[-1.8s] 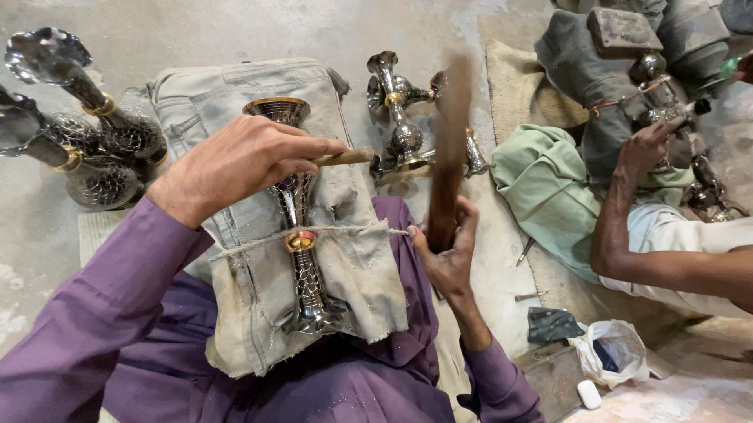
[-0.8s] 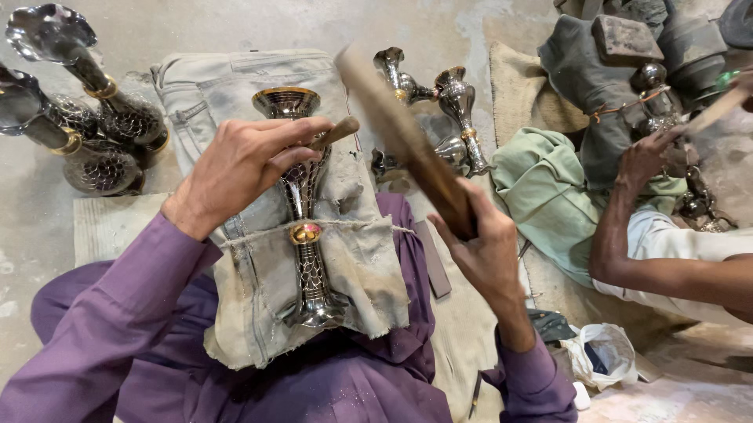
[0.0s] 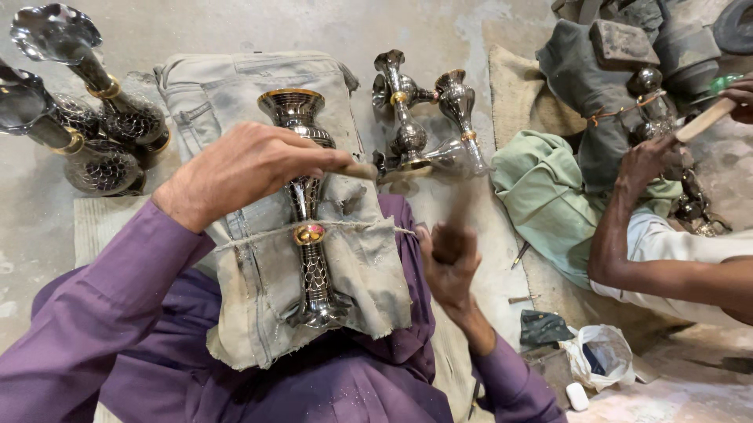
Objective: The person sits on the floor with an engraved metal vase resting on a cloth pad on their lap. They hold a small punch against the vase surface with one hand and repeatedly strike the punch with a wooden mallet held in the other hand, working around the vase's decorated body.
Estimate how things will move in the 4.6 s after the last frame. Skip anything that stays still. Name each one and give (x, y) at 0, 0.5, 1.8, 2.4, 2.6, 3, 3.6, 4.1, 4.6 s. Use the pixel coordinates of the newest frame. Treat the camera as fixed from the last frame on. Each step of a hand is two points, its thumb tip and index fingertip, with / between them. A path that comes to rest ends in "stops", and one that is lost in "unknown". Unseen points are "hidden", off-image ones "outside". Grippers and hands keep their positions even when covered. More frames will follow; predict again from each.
small metal punch: (348, 169) (342, 148) (353, 171) (324, 134) (303, 123) (281, 121) (273, 124) (274, 120) (317, 137)
flat wooden mallet stick: (460, 206) (410, 191) (448, 225) (409, 152) (491, 87) (353, 88) (328, 87) (332, 85) (414, 78)
left hand: (318, 177)/(345, 153) (320, 163)/(349, 134) (306, 164)/(353, 152) (306, 155)/(320, 120) (294, 145)/(296, 107) (287, 141)/(276, 105) (284, 142)/(264, 108) (291, 140)/(269, 104) (303, 158)/(316, 120)
right hand: (419, 232)/(439, 221) (411, 240)/(430, 215) (426, 237)/(441, 216) (462, 203)/(468, 162) (466, 169)/(493, 114) (457, 140)/(429, 72) (430, 83)/(378, 43) (433, 90)/(385, 47) (455, 144)/(465, 84)

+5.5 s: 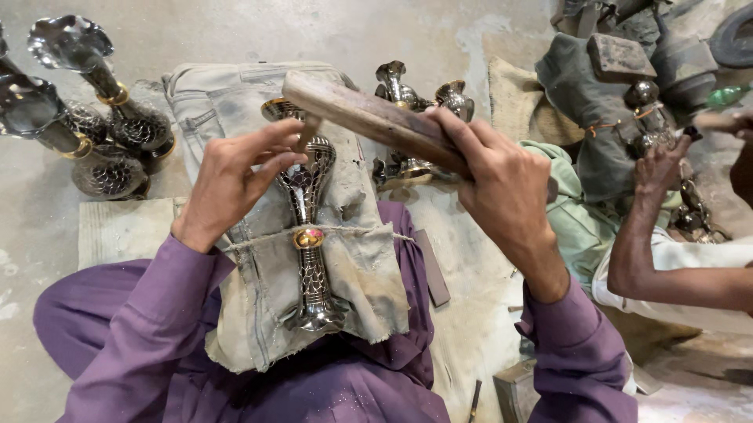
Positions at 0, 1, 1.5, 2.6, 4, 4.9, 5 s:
small metal punch: (305, 136) (316, 139) (333, 157) (297, 136) (221, 125) (339, 111) (342, 116)
flat wooden mallet stick: (382, 123) (405, 131) (423, 168) (417, 113) (466, 145) (425, 162) (406, 168)
left hand: (297, 158)/(300, 119) (306, 161)/(315, 120) (315, 171)/(337, 142) (298, 157)/(293, 118) (248, 147)/(219, 112) (322, 132)/(343, 97) (324, 136)/(346, 102)
right hand: (463, 161)/(437, 112) (433, 183)/(440, 129) (448, 202)/(469, 156) (462, 174)/(467, 105) (436, 215)/(458, 161) (412, 213)/(427, 177) (404, 221)/(423, 180)

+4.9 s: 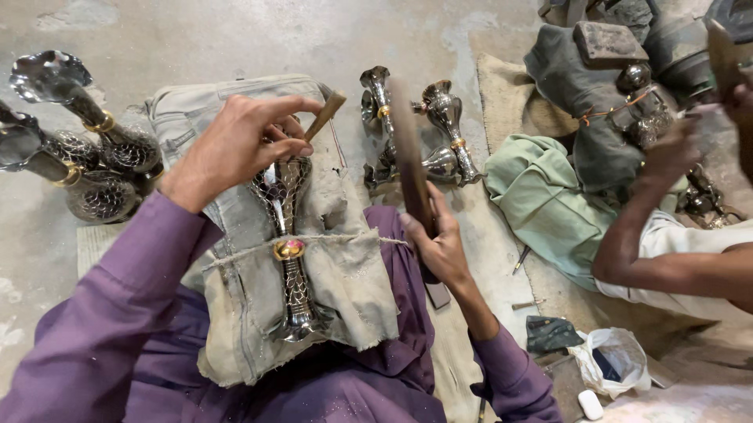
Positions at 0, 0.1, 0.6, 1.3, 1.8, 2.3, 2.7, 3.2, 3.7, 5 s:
small metal punch: (319, 121) (323, 126) (328, 134) (315, 123) (306, 124) (292, 135) (277, 143) (274, 143) (281, 150) (281, 122)
flat wooden mallet stick: (412, 165) (393, 172) (403, 151) (394, 124) (394, 111) (381, 107) (367, 108) (357, 91) (354, 73) (388, 67)
left hand: (304, 144)/(322, 107) (306, 147)/(326, 112) (313, 156)/(330, 119) (306, 151)/(317, 114) (302, 151)/(305, 112) (293, 161)/(290, 123) (285, 164)/(269, 130) (284, 162)/(266, 131) (282, 170)/(272, 139) (293, 147)/(277, 109)
right hand: (403, 217)/(416, 180) (395, 225)/(411, 183) (437, 205)/(440, 157) (433, 182)/(434, 126) (443, 166)/(436, 108) (445, 152)/(437, 99) (443, 152)/(426, 98) (442, 146)/(424, 85) (426, 135)/(400, 97) (433, 124)/(397, 78)

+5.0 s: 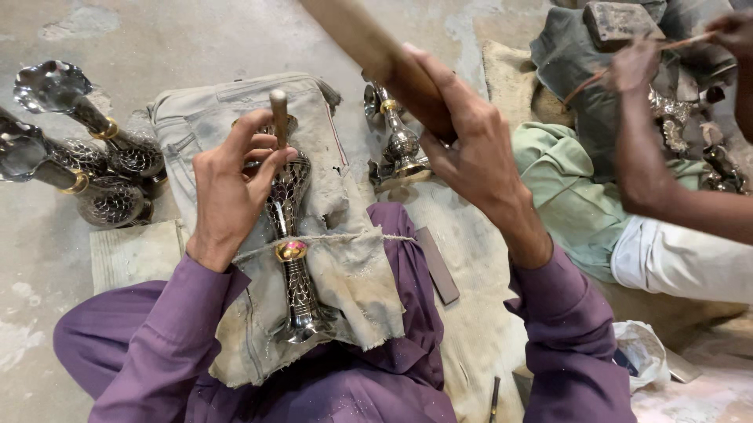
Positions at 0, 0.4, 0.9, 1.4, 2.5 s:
small metal punch: (280, 122) (302, 125) (328, 149) (333, 155) (320, 134)
flat wooden mallet stick: (386, 61) (373, 107) (407, 153) (374, 198) (400, 157)
left hand: (293, 147)/(275, 110) (300, 151)/(297, 113) (308, 169)/(330, 141) (312, 170)/(336, 145) (307, 156)/(322, 123)
right hand: (435, 118)/(395, 72) (442, 143)/(419, 92) (427, 199)/(436, 151) (403, 239)/(394, 193) (424, 209)/(427, 156)

